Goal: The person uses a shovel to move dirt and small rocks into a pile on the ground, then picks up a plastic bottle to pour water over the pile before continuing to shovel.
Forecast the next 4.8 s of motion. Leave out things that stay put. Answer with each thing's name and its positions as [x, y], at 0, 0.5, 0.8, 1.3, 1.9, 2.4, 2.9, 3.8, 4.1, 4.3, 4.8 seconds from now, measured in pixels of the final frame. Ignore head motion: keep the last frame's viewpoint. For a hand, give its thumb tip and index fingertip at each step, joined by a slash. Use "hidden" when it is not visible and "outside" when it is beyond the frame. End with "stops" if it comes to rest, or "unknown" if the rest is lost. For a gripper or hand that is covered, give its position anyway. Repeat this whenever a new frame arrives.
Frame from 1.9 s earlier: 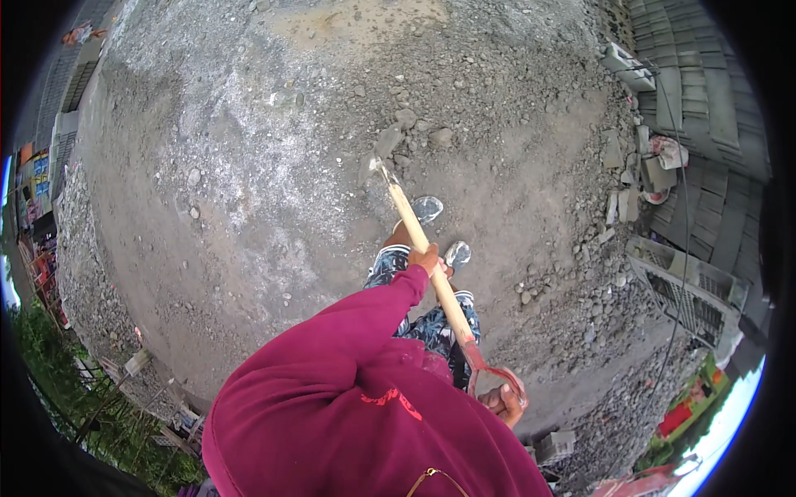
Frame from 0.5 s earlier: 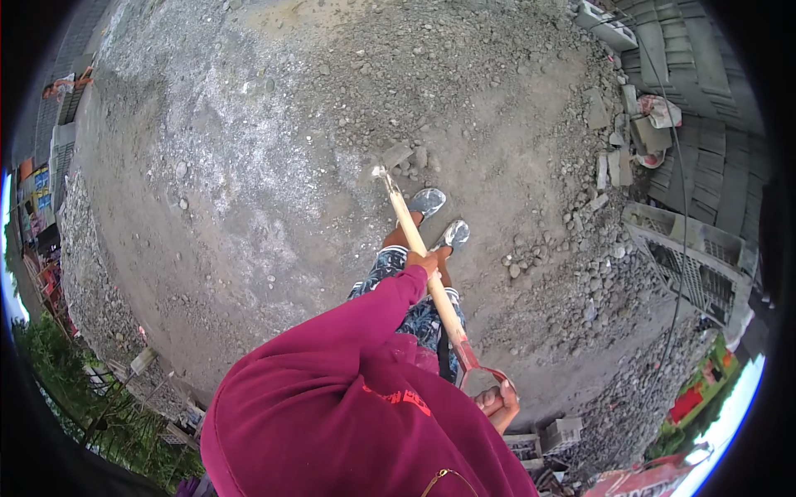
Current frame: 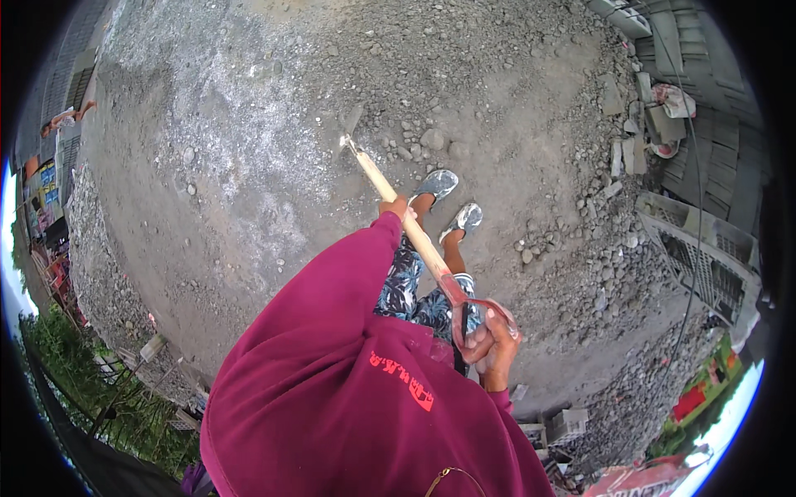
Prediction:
wooden shovel with red grip: [413, 230] [444, 256] [499, 290] [497, 251] [521, 298] [564, 353] [582, 289] [546, 381] [505, 389] [494, 374] [443, 351]
left hand: [404, 195]/[404, 204] [435, 212]/[433, 220] [493, 257]/[489, 264] [490, 217]/[477, 217] [515, 259]/[509, 267] [562, 319]/[555, 321] [575, 299]/[560, 280] [459, 225]/[455, 223] [392, 324]/[399, 329] [394, 335]/[398, 337] [350, 306]/[351, 302]
right hand: [495, 313]/[486, 310] [518, 339]/[513, 331] [557, 385]/[551, 377] [558, 362]/[550, 360] [566, 397]/[562, 389] [587, 427]/[587, 420] [586, 377]/[581, 375] [584, 400]/[584, 377] [556, 404]/[553, 383] [546, 387]/[552, 362] [513, 363]/[535, 342]

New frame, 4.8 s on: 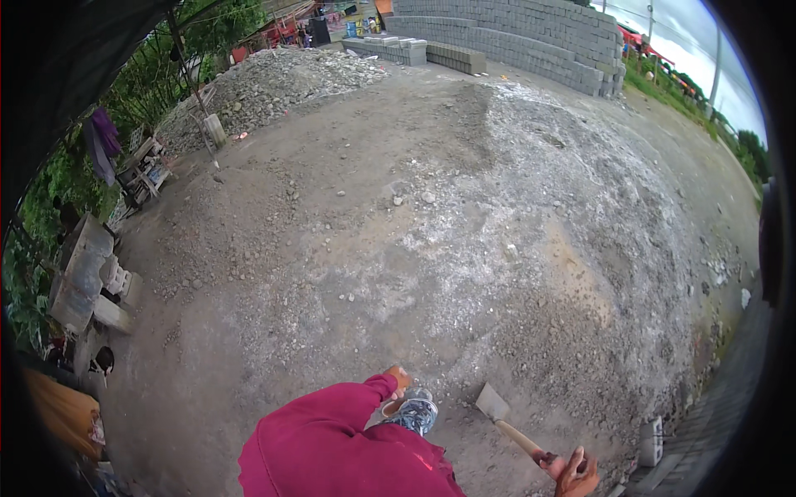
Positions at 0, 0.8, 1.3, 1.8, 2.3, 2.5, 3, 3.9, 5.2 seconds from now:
wooden shovel with red grip: [522, 441] [520, 434] [494, 459] [457, 457] [442, 461] [498, 438] [548, 423] [534, 420] [371, 296]
left hand: [410, 379]/[408, 378] [416, 334]/[414, 339] [413, 348]/[407, 351] [446, 461]/[434, 460] [425, 475]/[417, 473] [484, 447]/[477, 445] [529, 433]/[522, 433] [545, 409]/[541, 409] [359, 269]/[359, 274]
right hand: [580, 454]/[587, 455] [582, 480]/[588, 477] outside outside outside [444, 494]/[440, 490] [520, 468]/[518, 464] [496, 482]/[494, 480] [456, 361]/[449, 363]

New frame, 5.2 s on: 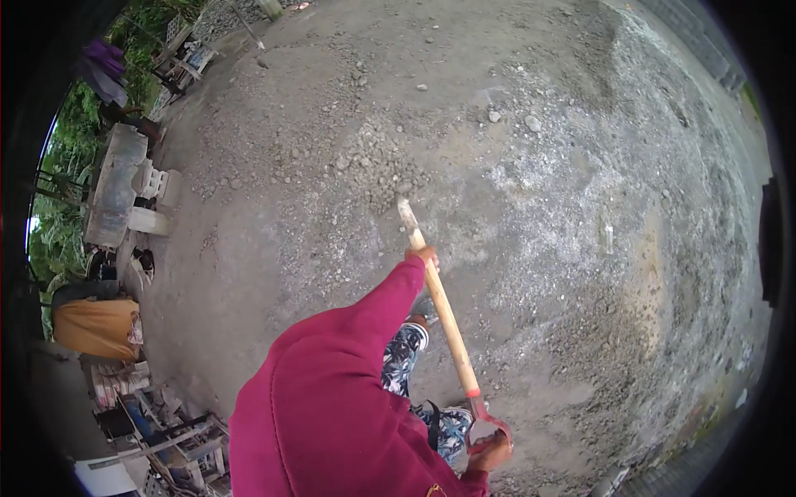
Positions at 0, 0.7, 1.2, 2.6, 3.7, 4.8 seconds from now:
wooden shovel with red grip: [442, 304] [468, 339] [480, 425] [500, 419] [324, 167] [495, 380]
left hand: [434, 247]/[432, 252] [466, 356]/[463, 349] [469, 425]/[466, 421] [514, 413]/[510, 411] [301, 94]/[301, 102] [497, 374]/[495, 372]
right hand: [505, 429]/[497, 427] [494, 458]/[496, 450] [361, 488]/[355, 485] [396, 476]/[396, 473] [365, 284]/[382, 280] [421, 446]/[420, 438]

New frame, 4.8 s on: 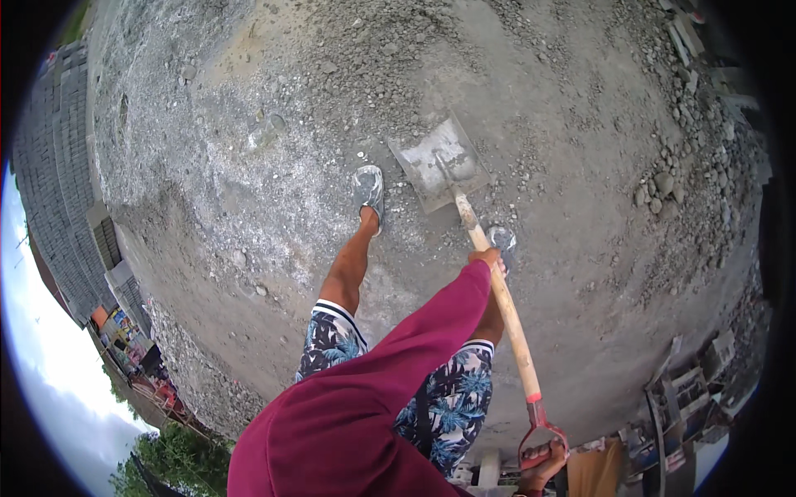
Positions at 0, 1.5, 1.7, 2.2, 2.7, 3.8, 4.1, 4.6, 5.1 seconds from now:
wooden shovel with red grip: [498, 283] [431, 416] [355, 454] [323, 476] [444, 365] [479, 36] [476, 60] [468, 55] [517, 131]
left hand: [496, 245]/[494, 249] [412, 362]/[416, 363] [336, 421]/[340, 422] [307, 452]/[314, 452] [444, 312]/[443, 310] [485, 51]/[484, 61] [482, 52]/[476, 69] [451, 17]/[450, 26] [470, 53]/[473, 66]
right hand: [556, 439]/[551, 432] outside outside/[399, 495] outside/[361, 493] [513, 478]/[522, 462] [560, 158]/[556, 153] [561, 200]/[560, 204] [575, 240]/[572, 241] [648, 374]/[643, 368]

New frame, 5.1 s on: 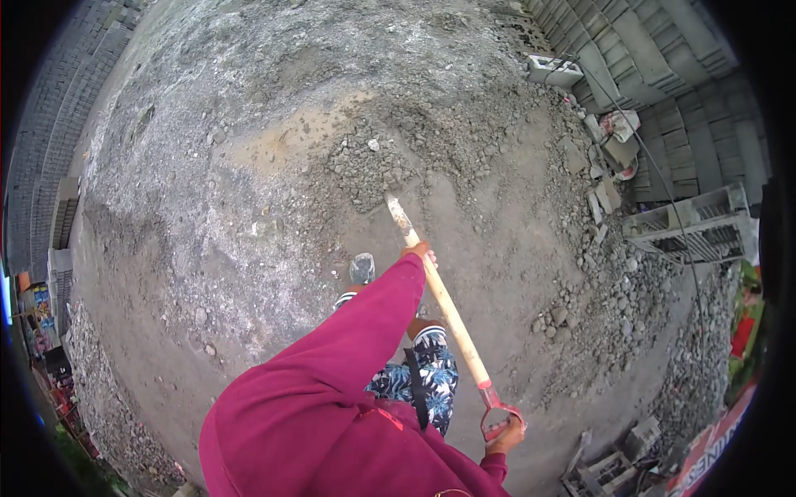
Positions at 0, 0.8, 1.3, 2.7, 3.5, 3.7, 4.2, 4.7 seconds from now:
wooden shovel with red grip: [439, 288] [243, 479] [265, 459] [405, 274] [383, 251] [398, 290] [387, 408] outside
left hand: [427, 241]/[426, 247] [235, 468]/[239, 465] [273, 433]/[277, 429] [408, 256]/[406, 260] [376, 208]/[374, 213] [386, 246]/[385, 251] [362, 361]/[364, 366] outside
right hand: [516, 415]/[512, 413] [251, 480]/[250, 468] [245, 480]/[243, 471] [446, 383]/[441, 379] [439, 352]/[437, 354] [471, 402]/[470, 402] [503, 481]/[509, 479] outside

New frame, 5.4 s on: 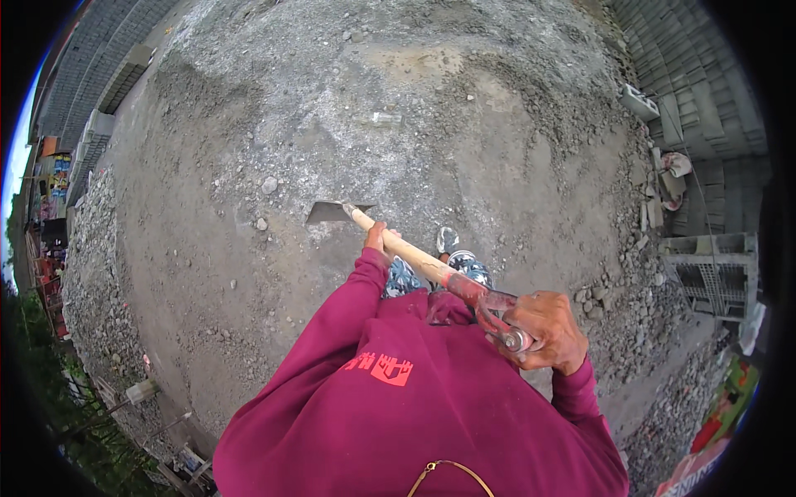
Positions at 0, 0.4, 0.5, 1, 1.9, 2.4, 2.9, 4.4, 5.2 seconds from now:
wooden shovel with red grip: [410, 255] [458, 165] [443, 120] [468, 129] [490, 139] [574, 151] [653, 222] [705, 232] hidden
clear bottle: [384, 118] [384, 118] [384, 118] [384, 118] [364, 127] [367, 101] hidden hidden hidden
left hand: [381, 222]/[385, 227] [458, 163]/[460, 178] [457, 162]/[459, 175] [348, 135]/[344, 137] [359, 141]/[351, 148] [358, 114]/[347, 124] [433, 109]/[417, 111] unknown
right hand: [506, 343]/[509, 322] [493, 233]/[513, 218] [480, 202]/[499, 187] [493, 96]/[512, 105] [522, 122]/[542, 154] [618, 206]/[608, 212] [712, 282]/[704, 275] [721, 258]/[716, 259] [725, 251]/[721, 248]

